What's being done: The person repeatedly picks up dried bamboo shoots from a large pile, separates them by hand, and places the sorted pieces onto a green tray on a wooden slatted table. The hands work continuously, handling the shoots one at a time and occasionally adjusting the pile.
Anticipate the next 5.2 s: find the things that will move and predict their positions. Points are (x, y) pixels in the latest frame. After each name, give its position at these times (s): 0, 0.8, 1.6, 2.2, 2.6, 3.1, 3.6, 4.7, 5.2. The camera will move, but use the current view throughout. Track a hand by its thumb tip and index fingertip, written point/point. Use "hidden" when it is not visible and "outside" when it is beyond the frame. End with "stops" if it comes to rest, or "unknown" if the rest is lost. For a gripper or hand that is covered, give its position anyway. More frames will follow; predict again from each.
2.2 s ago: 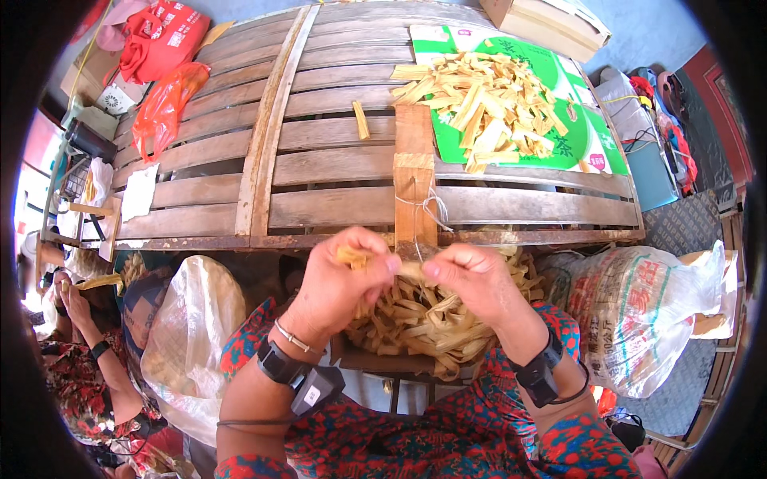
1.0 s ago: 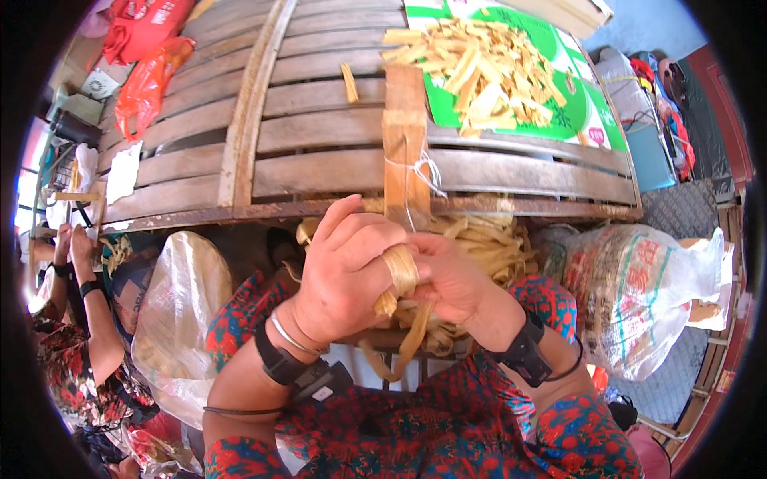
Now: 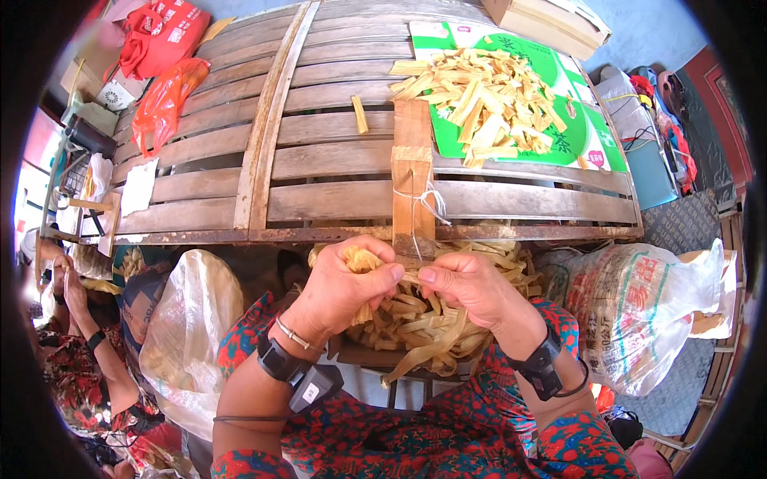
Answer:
pale yellow dried strip bundle: (381, 268) (397, 286) (406, 265) (379, 254) (385, 257) (371, 236) (417, 330) (380, 279) (374, 276)
left hand: (403, 269)/(396, 262) (426, 301)/(429, 311) (401, 270)/(414, 249) (376, 251)/(380, 239) (393, 248)/(389, 242) (381, 216)/(380, 220) (439, 345)/(454, 339) (382, 264)/(387, 256) (395, 260)/(391, 250)
right hand: (419, 269)/(420, 285) (419, 290)/(433, 290) (429, 251)/(421, 255) (424, 261)/(419, 303) (425, 254)/(429, 261) (426, 230)/(437, 223) (434, 261)/(433, 268) (427, 262)/(419, 301) (416, 264)/(414, 277)

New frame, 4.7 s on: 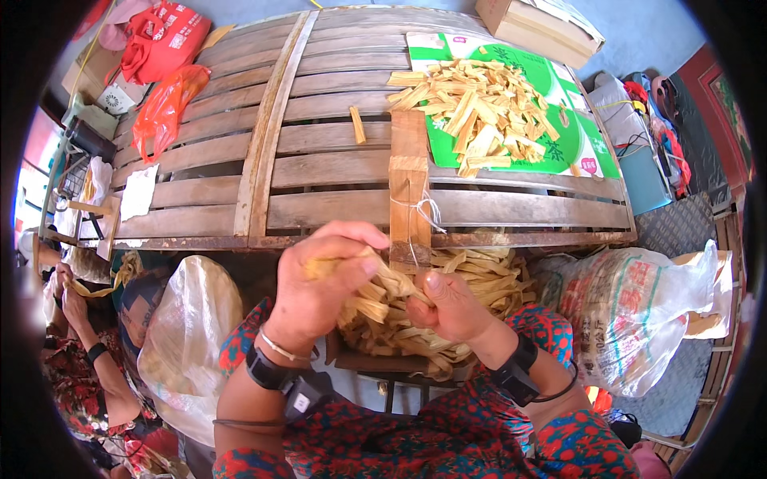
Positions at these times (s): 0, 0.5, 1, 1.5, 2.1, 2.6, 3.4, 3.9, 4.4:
pale yellow dried strip bundle: (378, 285) (371, 282) (355, 239) hidden hidden hidden hidden hidden hidden
pale yellow dried strip bundle: hidden hidden hidden hidden (453, 330) (443, 322) (442, 314) (417, 301) (410, 283)
left hand: (380, 270)/(384, 263) (392, 267)/(388, 257) (375, 232)/(374, 232) (385, 307)/(376, 290) (441, 344)/(433, 327) (421, 322)/(414, 319) (454, 314)/(458, 333) (438, 305)/(432, 279) (404, 281)/(406, 276)
right hand: (423, 268)/(415, 306) (412, 270)/(410, 283) (429, 225)/(434, 222) (500, 191)/(506, 169) (508, 202)/(503, 195) (518, 214)/(510, 204) (458, 291)/(464, 289) (395, 294)/(395, 301) (409, 279)/(414, 290)

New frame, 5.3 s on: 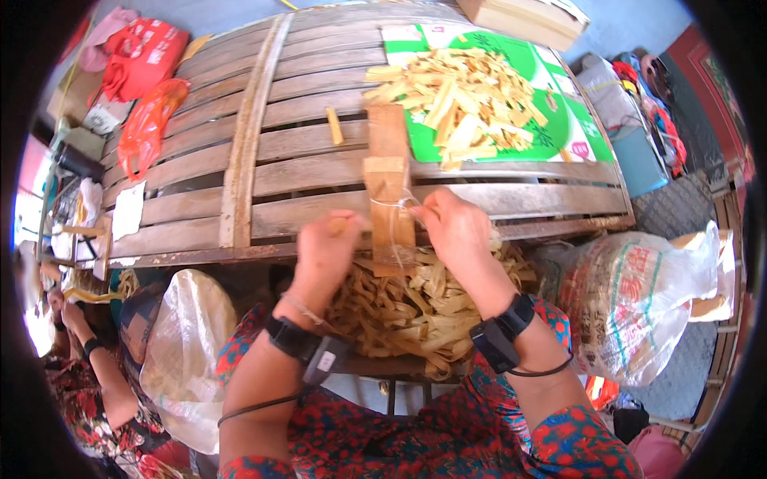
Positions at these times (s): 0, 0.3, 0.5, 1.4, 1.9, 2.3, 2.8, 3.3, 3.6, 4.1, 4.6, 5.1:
pale yellow dried strip bundle: (360, 225) (349, 299) (394, 376) (379, 287) (381, 308) (356, 274) (361, 225) (306, 242) (374, 284) (417, 313) (389, 283) (366, 263)
left hand: (357, 222)/(352, 217) (369, 276)/(377, 278) (404, 384)/(410, 366) (379, 288)/(388, 277) (379, 304)/(378, 307) (378, 278)/(374, 273) (358, 214)/(354, 215) (322, 201)/(336, 188) (398, 271)/(404, 293) (403, 321)/(424, 302) (389, 286)/(394, 276) (366, 266)/(368, 249)
right hand: (413, 210)/(429, 208) (365, 298)/(366, 289) (381, 325)/(388, 316) (386, 291)/(398, 291) (394, 293)/(393, 315) (390, 281)/(387, 302) (428, 206)/(443, 212) (466, 193)/(478, 188) (397, 301)/(412, 298) (405, 311)/(411, 321) (392, 291)/(396, 281) (412, 268)/(419, 305)

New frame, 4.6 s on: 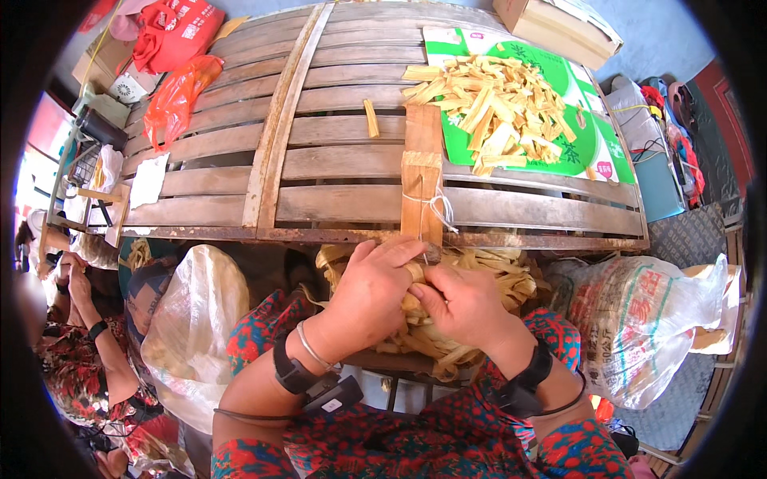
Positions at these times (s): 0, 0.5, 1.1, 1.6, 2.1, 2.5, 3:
pale yellow dried strip bundle: (413, 278) (396, 255) (397, 249) (387, 254) (417, 292) (412, 275) (386, 279)
left hand: (413, 282)/(419, 272) (397, 258)/(400, 242) (397, 249)/(392, 243) (401, 241)/(406, 243) (429, 311)/(444, 284) (406, 283)/(417, 267) (377, 252)/(386, 261)
right hand: (416, 286)/(420, 277) (440, 265)/(442, 303) (438, 254)/(441, 268) (415, 263)/(433, 258) (418, 285)/(412, 301) (427, 263)/(428, 273) (436, 272)/(429, 312)

